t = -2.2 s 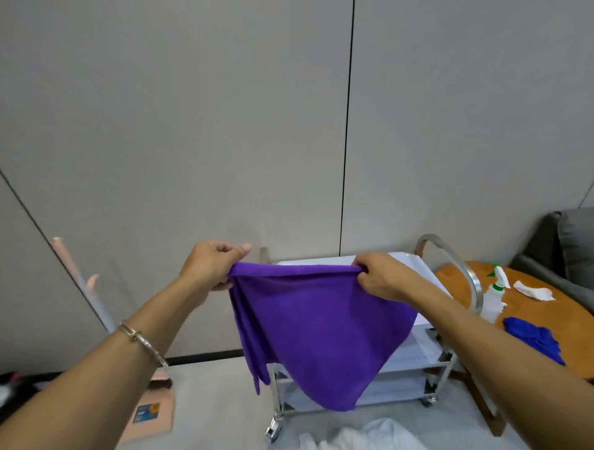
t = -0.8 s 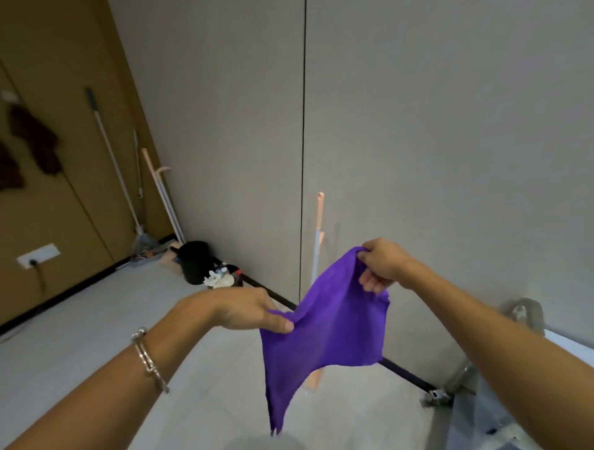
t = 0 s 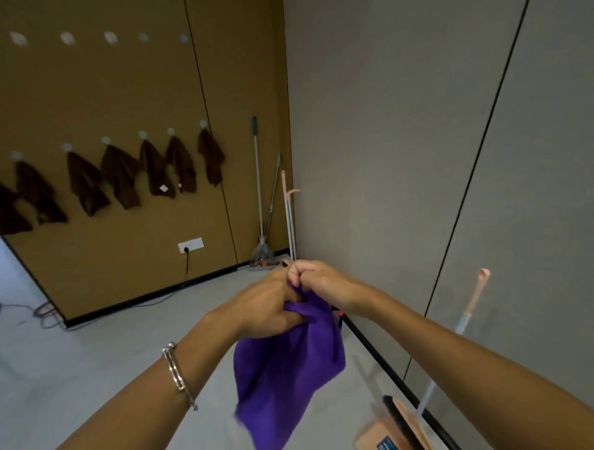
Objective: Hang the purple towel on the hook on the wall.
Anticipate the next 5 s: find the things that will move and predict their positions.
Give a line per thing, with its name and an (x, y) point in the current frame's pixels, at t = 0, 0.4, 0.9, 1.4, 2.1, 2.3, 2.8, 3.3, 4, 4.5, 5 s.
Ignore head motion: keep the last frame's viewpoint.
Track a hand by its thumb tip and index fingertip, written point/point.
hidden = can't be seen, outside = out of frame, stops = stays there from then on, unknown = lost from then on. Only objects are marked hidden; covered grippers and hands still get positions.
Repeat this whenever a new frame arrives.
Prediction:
purple towel: (288, 366) (241, 291) (209, 270) (225, 224) (223, 201) (212, 194) (209, 171) (212, 160) (210, 145) (198, 113) (195, 92)
left hand: (308, 311)/(300, 315) (251, 253)/(245, 262) (224, 233)/(224, 236) (199, 196)/(200, 199) (199, 179)/(192, 182) (194, 174)/(183, 178) (185, 158)/(182, 162) (194, 148)/(191, 150) (202, 125)/(200, 130) (193, 92)/(186, 96) (185, 64)/(178, 69)
right hand: (297, 286)/(288, 293) (231, 229)/(235, 241) (239, 247)/(237, 250) (247, 207)/(248, 207) (238, 176)/(240, 178) (234, 170)/(234, 172) (220, 155)/(218, 160) (216, 142)/(217, 145) (215, 126)/(215, 130) (200, 94)/(205, 97) (193, 67)/(194, 68)

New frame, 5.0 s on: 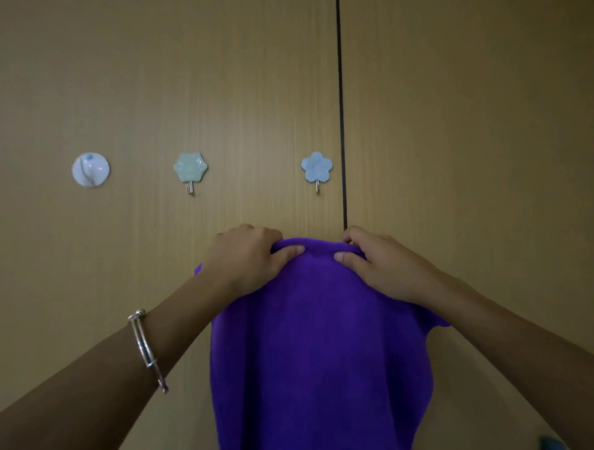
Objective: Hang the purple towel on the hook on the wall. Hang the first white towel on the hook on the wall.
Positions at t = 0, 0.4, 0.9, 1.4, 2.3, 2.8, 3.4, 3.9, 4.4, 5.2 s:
purple towel: (320, 353) (329, 293) (326, 281) (319, 295) (322, 279) (327, 289) (341, 422) hidden hidden hidden
left hand: (304, 240)/(273, 258) (306, 166)/(282, 182) (293, 185)/(302, 164) (306, 208)/(306, 192) (325, 290)/(303, 249) outside/(331, 402) unknown
right hand: (333, 250)/(337, 253) (339, 181)/(340, 175) (332, 182)/(319, 167) (336, 199)/(320, 180) (332, 285)/(331, 255) outside/(337, 428) outside unknown

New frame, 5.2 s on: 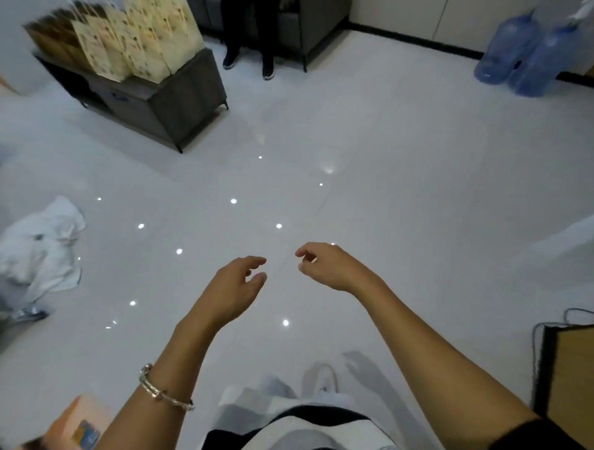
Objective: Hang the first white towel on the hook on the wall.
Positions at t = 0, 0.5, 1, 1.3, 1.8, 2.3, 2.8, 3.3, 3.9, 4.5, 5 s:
left hand: (264, 269)/(266, 254) (177, 245)/(180, 235) (107, 204)/(116, 201) (79, 203)/(90, 202) outside outside outside outside outside outside (13, 246)/(15, 245)
right hand: (301, 260)/(295, 250) (207, 240)/(204, 229) (139, 204)/(143, 198) (112, 195)/(117, 192) (38, 139)/(34, 137) outside outside outside outside outside (28, 222)/(32, 224)

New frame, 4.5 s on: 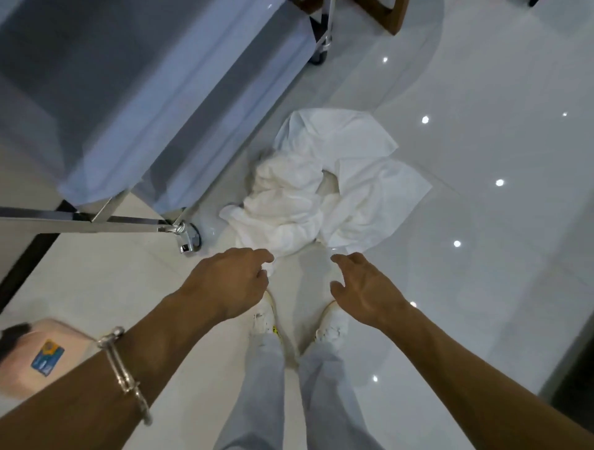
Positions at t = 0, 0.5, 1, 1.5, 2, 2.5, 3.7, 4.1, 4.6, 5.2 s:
white towel: (281, 204) (281, 204) (291, 200) (322, 189) hidden hidden hidden hidden hidden hidden
left hand: (265, 261)/(276, 244) (280, 229)/(290, 219) (290, 207)/(290, 198) (315, 180)/(314, 181) unknown
right hand: (334, 279)/(333, 252) (330, 250)/(332, 242) (332, 242)/(333, 233) (306, 200)/(340, 157) unknown

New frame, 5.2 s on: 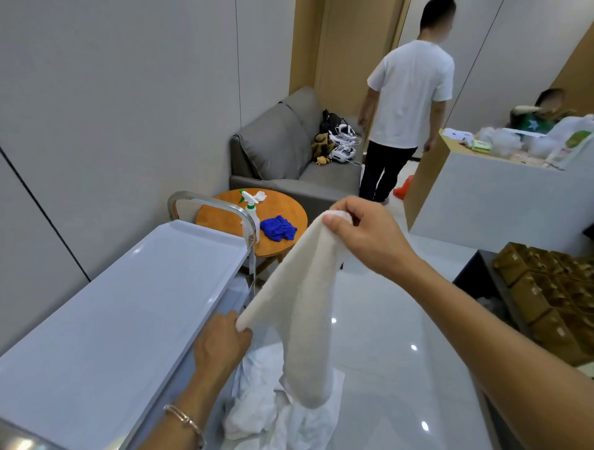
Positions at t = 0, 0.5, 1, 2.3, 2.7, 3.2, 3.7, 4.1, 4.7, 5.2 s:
white towel: (302, 306) (302, 303) (303, 314) (341, 322) (275, 449) hidden hidden hidden hidden hidden
left hand: (241, 327)/(238, 332) (209, 296)/(215, 313) (221, 280)/(221, 273) (249, 306)/(256, 307) outside unknown
right hand: (325, 213)/(326, 219) (379, 226)/(377, 234) (398, 249)/(395, 252) (371, 244)/(363, 252) (312, 329)/(307, 320) outside unknown

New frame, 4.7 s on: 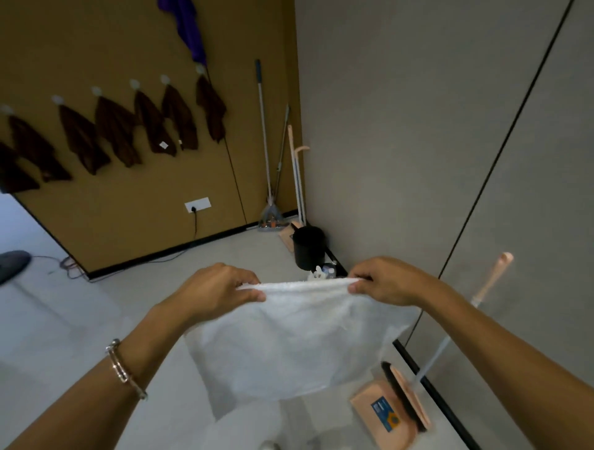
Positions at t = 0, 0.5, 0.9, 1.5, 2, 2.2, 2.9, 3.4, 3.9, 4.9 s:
white towel: (297, 339) (241, 264) (210, 234) (196, 203) (209, 160) (204, 155) (185, 132) (179, 122) (162, 74) (137, 6)
left hand: (268, 292)/(265, 291) (213, 232)/(213, 237) (190, 208)/(188, 215) (180, 169)/(182, 176) (190, 137)/(191, 142) (188, 132)/(188, 137) (177, 115)/(177, 119) (172, 103)/(167, 104) (148, 54)/(147, 56) outside
right hand: (347, 285)/(355, 292) (283, 224)/(276, 229) (223, 198)/(232, 206) (211, 164)/(217, 173) (215, 138)/(219, 143) (212, 132)/(218, 139) (196, 116)/(206, 122) (187, 104)/(193, 106) (165, 55)/(175, 57) outside

